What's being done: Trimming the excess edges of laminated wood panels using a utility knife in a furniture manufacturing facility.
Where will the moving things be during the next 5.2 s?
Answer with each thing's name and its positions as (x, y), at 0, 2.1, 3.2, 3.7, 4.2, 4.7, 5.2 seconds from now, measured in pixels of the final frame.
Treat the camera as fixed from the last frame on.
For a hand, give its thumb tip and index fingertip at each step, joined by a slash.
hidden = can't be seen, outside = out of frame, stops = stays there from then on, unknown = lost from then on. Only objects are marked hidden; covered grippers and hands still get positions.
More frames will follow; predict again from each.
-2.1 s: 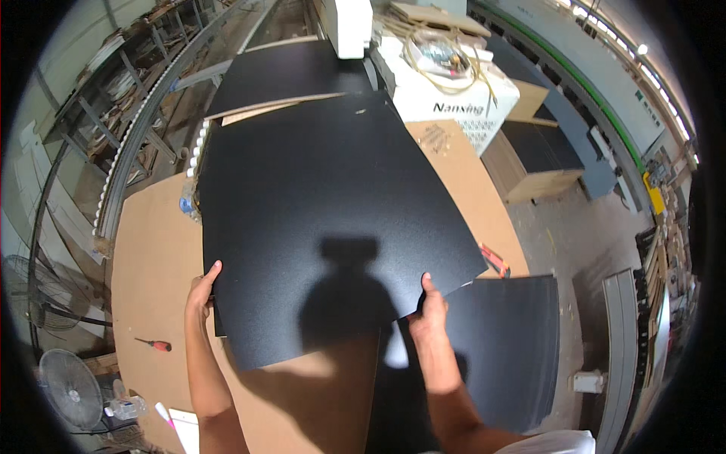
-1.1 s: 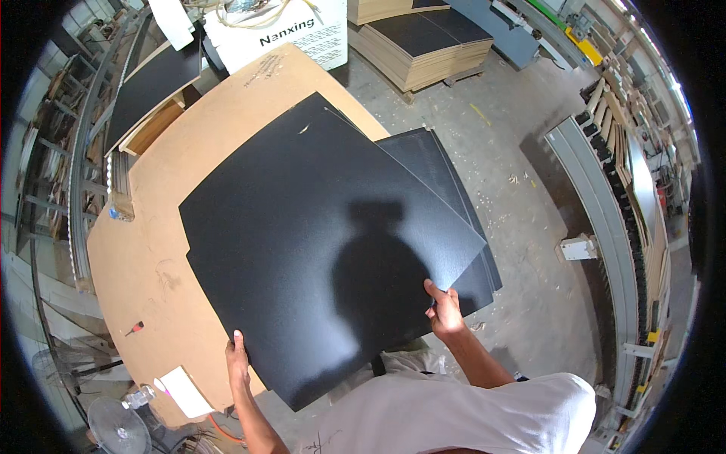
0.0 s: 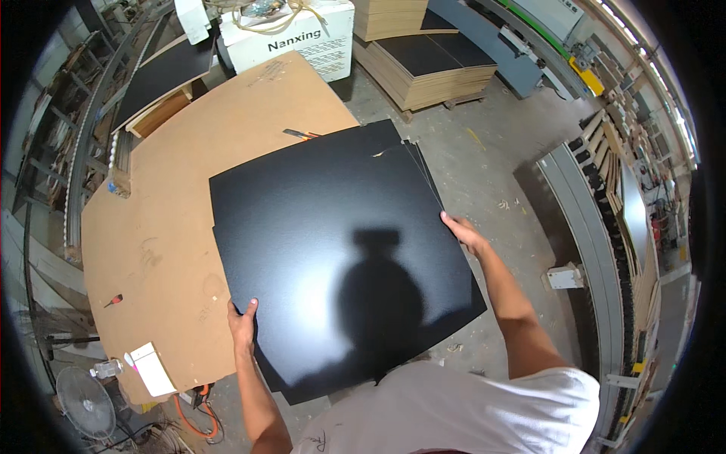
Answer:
stack of black laminated wood panels: (340, 261) (349, 131) (414, 148) (491, 85) (469, 92) (482, 116) (493, 117)
orange and black utility knife: (304, 134) (304, 134) (304, 134) (304, 134) (304, 134) (304, 134) (321, 159)
left hand: (254, 303)/(232, 297) (212, 335)/(200, 294) (143, 428)/(114, 374) (492, 172)/(410, 26) (492, 143)/(426, 52) (490, 148)/(427, 66) (511, 148)/(440, 82)
right hand: (441, 213)/(445, 220) (502, 133)/(478, 113) (557, 123)/(493, 84) (589, 61)/(494, 18) (569, 110)/(493, 12) (353, 32)/(337, 37) (333, 156)/(328, 148)

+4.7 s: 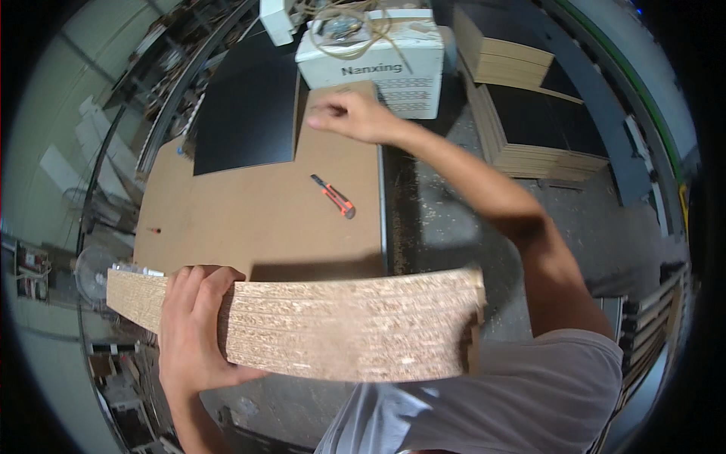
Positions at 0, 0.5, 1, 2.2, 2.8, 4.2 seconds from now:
stack of black laminated wood panels: (312, 327) (297, 341) (321, 296) (322, 312) (319, 312) (328, 313)
orange and black utility knife: (336, 199) (340, 212) (518, 200) (521, 336) (524, 299) (554, 215)
left hand: (276, 359)/(228, 274) (284, 376)/(238, 292) (285, 353)/(229, 258) (283, 358)/(227, 278) (286, 365)/(225, 267) (281, 371)/(222, 286)
right hand: (311, 137)/(321, 124) (349, 216)/(349, 205) (530, 235)/(522, 214) (535, 378)/(557, 346) (539, 348)/(559, 306) (537, 285)/(536, 276)

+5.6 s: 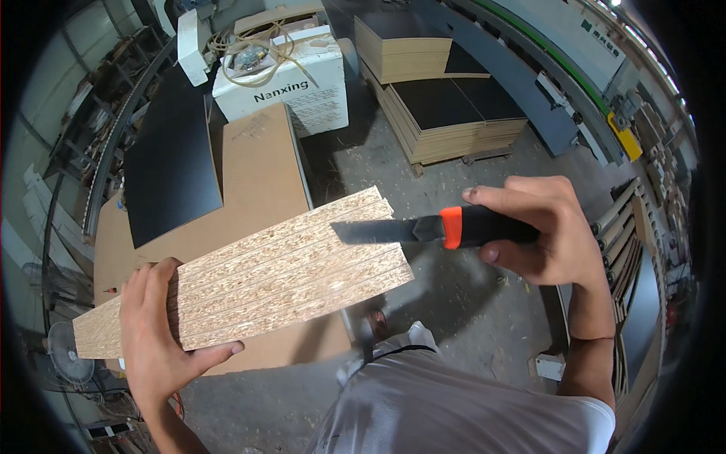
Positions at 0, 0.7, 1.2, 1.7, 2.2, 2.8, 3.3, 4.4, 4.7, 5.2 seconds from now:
stack of black laminated wood panels: (267, 280) (265, 279) (266, 277) (261, 274) (266, 280) (267, 275) (263, 268) (262, 302) (221, 300) (239, 259)
orange and black utility knife: (450, 228) (428, 212) (435, 208) (409, 175) (418, 192) (403, 162) (365, 96) (299, 203) (283, 198) (283, 198)
left hand: (239, 348)/(172, 270) (242, 346)/(161, 268) (242, 344)/(163, 262) (236, 342)/(168, 261) (238, 343)/(170, 267) (238, 342)/(170, 268) (233, 337)/(168, 258) (239, 340)/(182, 264) (181, 356)/(109, 279) (136, 341)/(141, 317)
right hand: (482, 255)/(474, 196) (472, 239)/(462, 196) (471, 231)/(464, 200) (451, 202)/(452, 180) (466, 221)/(450, 180) (446, 186)/(437, 148) (360, 163)/(356, 142) (311, 221)/(310, 206) (340, 207)/(319, 201) (396, 262)/(399, 234)

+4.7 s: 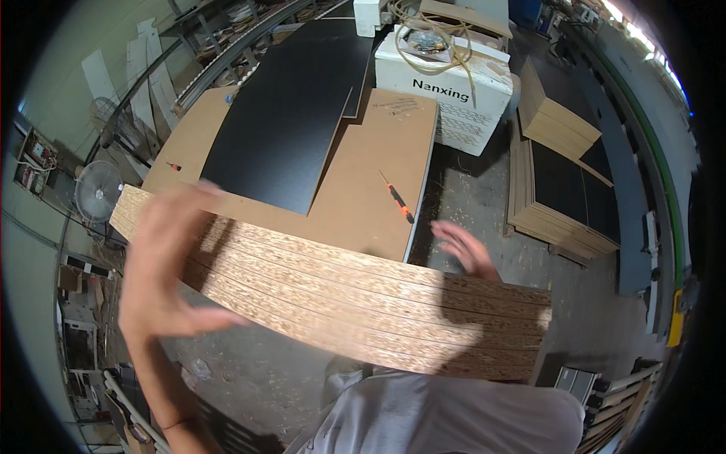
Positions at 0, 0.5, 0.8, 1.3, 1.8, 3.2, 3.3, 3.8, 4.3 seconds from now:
stack of black laminated wood panels: (323, 297) (330, 231) (315, 215) (308, 325) (310, 359) (244, 359) (248, 330) (289, 273) (299, 238)
left hand: (239, 324)/(192, 201) (171, 235)/(189, 214) (192, 197)/(218, 191) (217, 278)/(232, 282) (225, 312)/(240, 313) (123, 282)/(150, 272) (124, 269)/(153, 261) (111, 254)/(130, 218) (119, 292)/(134, 256)
right hand: (460, 251)/(439, 227) (461, 317)/(476, 293) (471, 296)/(480, 276) (427, 354)/(428, 357) (412, 375)/(406, 374) (448, 445)/(482, 387) (464, 388)/(491, 352) (495, 307)/(508, 236) (484, 244)/(466, 208)

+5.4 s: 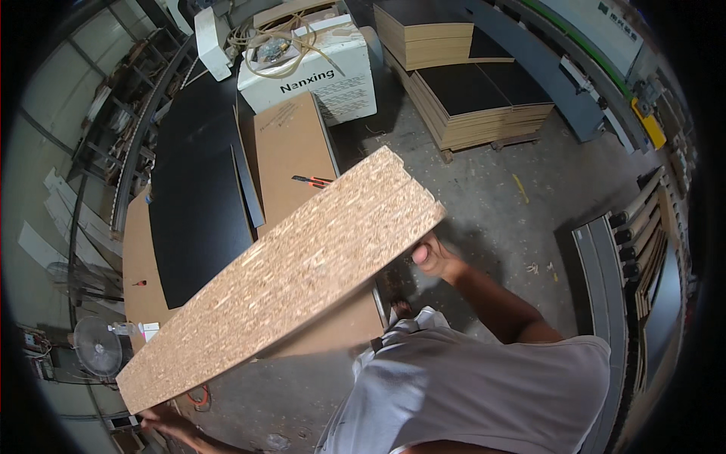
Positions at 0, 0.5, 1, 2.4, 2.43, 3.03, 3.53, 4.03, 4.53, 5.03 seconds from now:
stack of black laminated wood panels: (289, 278) (313, 295) (292, 268) (264, 260) (264, 259) (267, 258) (268, 262) (269, 260) (278, 255) (270, 256)
orange and black utility knife: (315, 182) (315, 182) (319, 183) (373, 120) (373, 118) (398, 123) (464, 130) (493, 217) (481, 201) (441, 170)
left hand: (145, 415)/(136, 391) (281, 370)/(188, 309) (261, 341)/(181, 277) (263, 309)/(188, 251) (263, 309)/(188, 251) (268, 304)/(189, 245) (261, 309)/(190, 247) (256, 307)/(185, 253) (263, 313)/(180, 258) (270, 314)/(187, 253)
right hand: (421, 257)/(388, 196) (417, 210)/(361, 193) (332, 197)/(331, 188) (381, 144)/(389, 143) (382, 148)/(390, 145) (390, 149)/(411, 150) (483, 154)/(456, 138) (511, 234)/(509, 178) (500, 210)/(506, 185) (462, 175)/(460, 148)

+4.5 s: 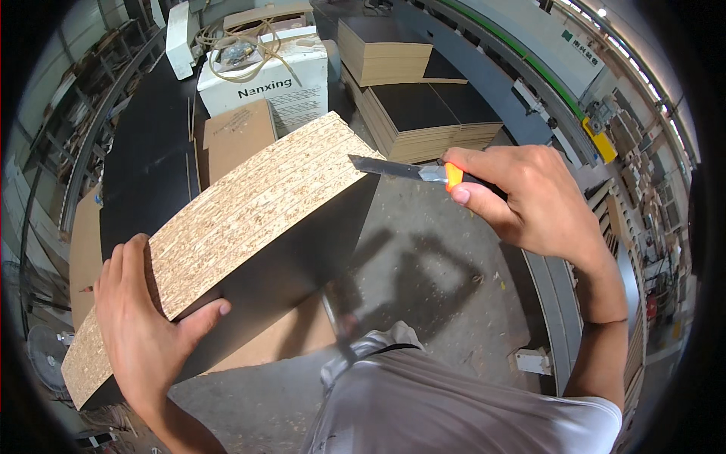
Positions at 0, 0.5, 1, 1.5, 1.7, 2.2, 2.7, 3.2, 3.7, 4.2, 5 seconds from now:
stack of black laminated wood panels: (238, 244) (230, 246) (227, 248) (230, 243) (233, 247) (234, 239) (232, 240) (229, 247) (229, 238) (235, 284) (243, 253)
orange and black utility knife: (449, 175) (345, 143) (335, 93) (318, 74) (319, 73) (365, 5) (396, 53) (377, 64) (240, 173) (219, 196) (219, 196)
left hand: (221, 309)/(135, 243) (230, 309)/(141, 241) (229, 319)/(142, 253) (228, 316)/(142, 247) (233, 318)/(142, 252) (226, 311)/(142, 241) (218, 310)/(141, 240) (221, 307)/(140, 245) (226, 306)/(144, 239) (117, 405)/(49, 376) (118, 344)/(129, 326)
right hand: (461, 191)/(464, 173) (425, 162)/(421, 141) (385, 117)/(385, 107) (394, 133)/(391, 124) (389, 124)/(385, 116) (419, 127)/(418, 122) (358, 122)/(363, 119) (341, 130)/(340, 112) (310, 172)/(312, 170) (349, 188)/(332, 184) (344, 240)/(355, 208)

